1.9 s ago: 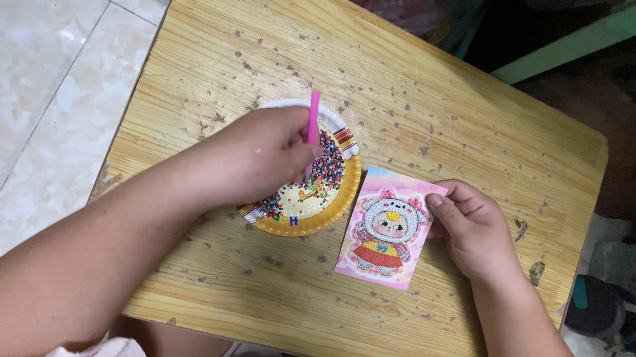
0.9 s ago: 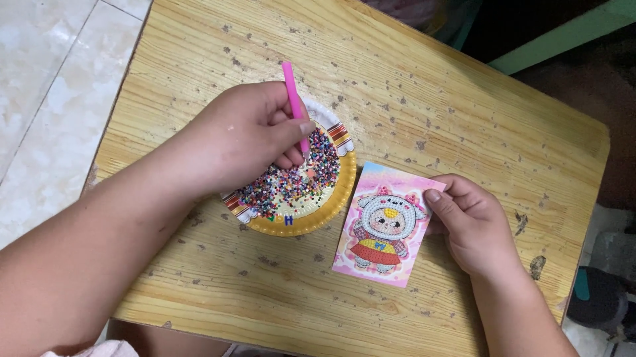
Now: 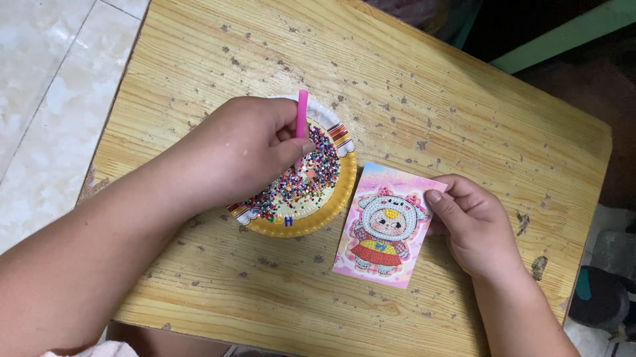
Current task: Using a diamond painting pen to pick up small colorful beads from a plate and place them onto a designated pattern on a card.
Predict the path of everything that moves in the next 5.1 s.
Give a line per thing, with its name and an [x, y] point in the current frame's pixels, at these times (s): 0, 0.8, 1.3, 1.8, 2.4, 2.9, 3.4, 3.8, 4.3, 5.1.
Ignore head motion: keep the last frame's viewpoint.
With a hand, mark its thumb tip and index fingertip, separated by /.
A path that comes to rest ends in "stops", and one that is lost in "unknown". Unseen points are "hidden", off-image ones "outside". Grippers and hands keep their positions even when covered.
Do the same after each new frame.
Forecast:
pink diamond painting pen: [301, 128] [304, 133] [306, 136] [306, 135] [370, 212] [371, 213] [373, 213] [371, 211] [337, 167] [320, 143]
left hand: [309, 144]/[295, 156] [312, 151]/[298, 161] [313, 154]/[295, 164] [314, 153]/[301, 166] [385, 220]/[385, 215] [385, 220]/[387, 213] [386, 220]/[388, 211] [387, 216]/[389, 212] [345, 188]/[339, 174] [338, 159]/[331, 164]

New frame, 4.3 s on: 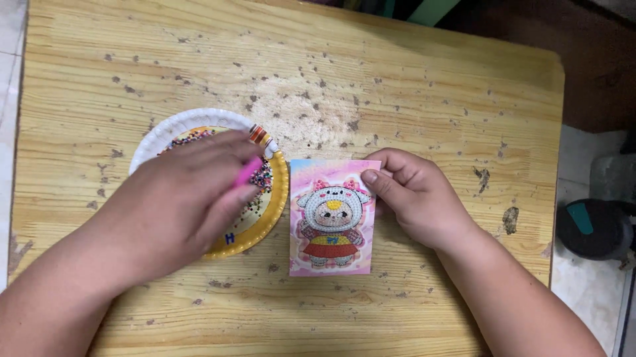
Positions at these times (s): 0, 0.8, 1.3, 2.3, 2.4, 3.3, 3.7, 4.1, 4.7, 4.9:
pink diamond painting pen: [245, 175] [218, 155] [234, 155] [200, 135] [197, 132] [192, 128] [191, 149] [182, 124] [214, 136] [214, 134]
left hand: [254, 196]/[255, 181] [240, 167]/[240, 173] [248, 169]/[234, 173] [223, 140]/[221, 148] [220, 135]/[217, 145] [208, 129]/[209, 143] [213, 134]/[226, 164] [199, 117]/[208, 142] [229, 137]/[231, 141] [228, 136]/[229, 139]

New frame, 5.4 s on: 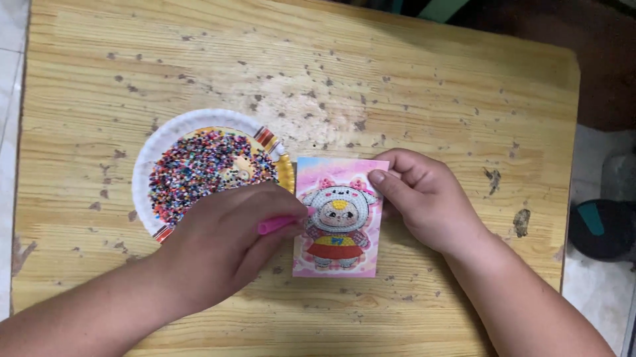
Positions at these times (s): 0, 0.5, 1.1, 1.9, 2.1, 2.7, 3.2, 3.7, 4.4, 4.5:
pink diamond painting pen: [282, 222] [292, 224] [294, 224] [295, 223] [294, 222] [188, 136] [216, 181] [157, 119] [197, 146] [201, 146]
left hand: [293, 229]/[302, 213] [309, 233]/[311, 213] [309, 231]/[313, 212] [310, 231]/[314, 214] [309, 229]/[314, 215] [201, 147]/[215, 142] [221, 195]/[190, 216] [180, 114]/[183, 144] [210, 149]/[185, 178] [212, 150]/[188, 176]

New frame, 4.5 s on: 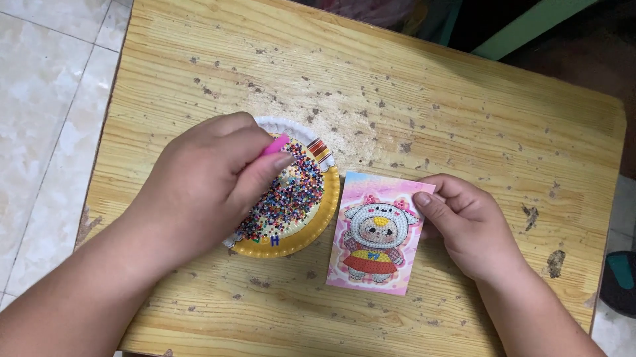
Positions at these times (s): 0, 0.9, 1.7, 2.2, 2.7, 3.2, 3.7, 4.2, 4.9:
left hand: [282, 154]/[255, 174] [293, 151]/[285, 159] [297, 156]/[281, 168] [297, 158]/[280, 170] [292, 152]/[277, 162] [292, 151]/[282, 158] [294, 151]/[280, 159] [294, 146]/[286, 154] [297, 151]/[286, 156]

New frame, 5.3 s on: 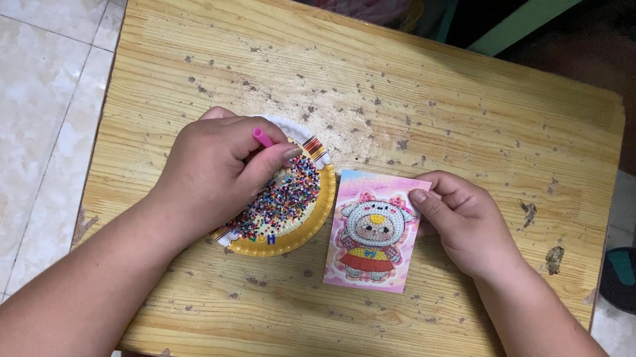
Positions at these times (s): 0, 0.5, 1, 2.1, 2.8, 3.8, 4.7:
pink diamond painting pen: [267, 143] [267, 144] [334, 244] [339, 238] [257, 133] [247, 135] [243, 134]
left hand: [292, 150]/[284, 155] [292, 152]/[288, 156] [347, 246]/[360, 233] [355, 243]/[361, 232] [281, 150]/[275, 166] [267, 155]/[273, 147] [259, 126]/[256, 158]

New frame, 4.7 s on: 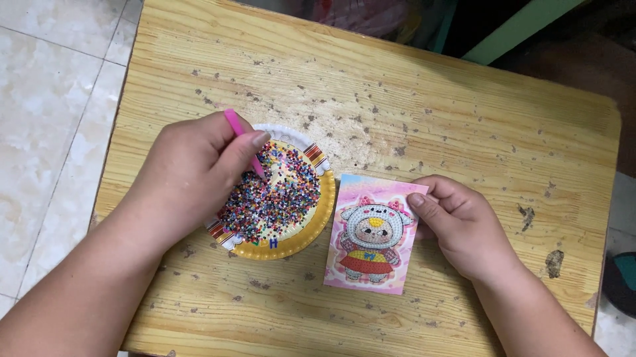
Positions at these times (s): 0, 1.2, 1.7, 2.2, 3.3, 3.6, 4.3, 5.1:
pink diamond painting pen: [245, 143] [304, 194] [337, 231] stops
left hand: [261, 135]/[258, 165] [316, 210]/[326, 197] [349, 241]/[355, 222] stops

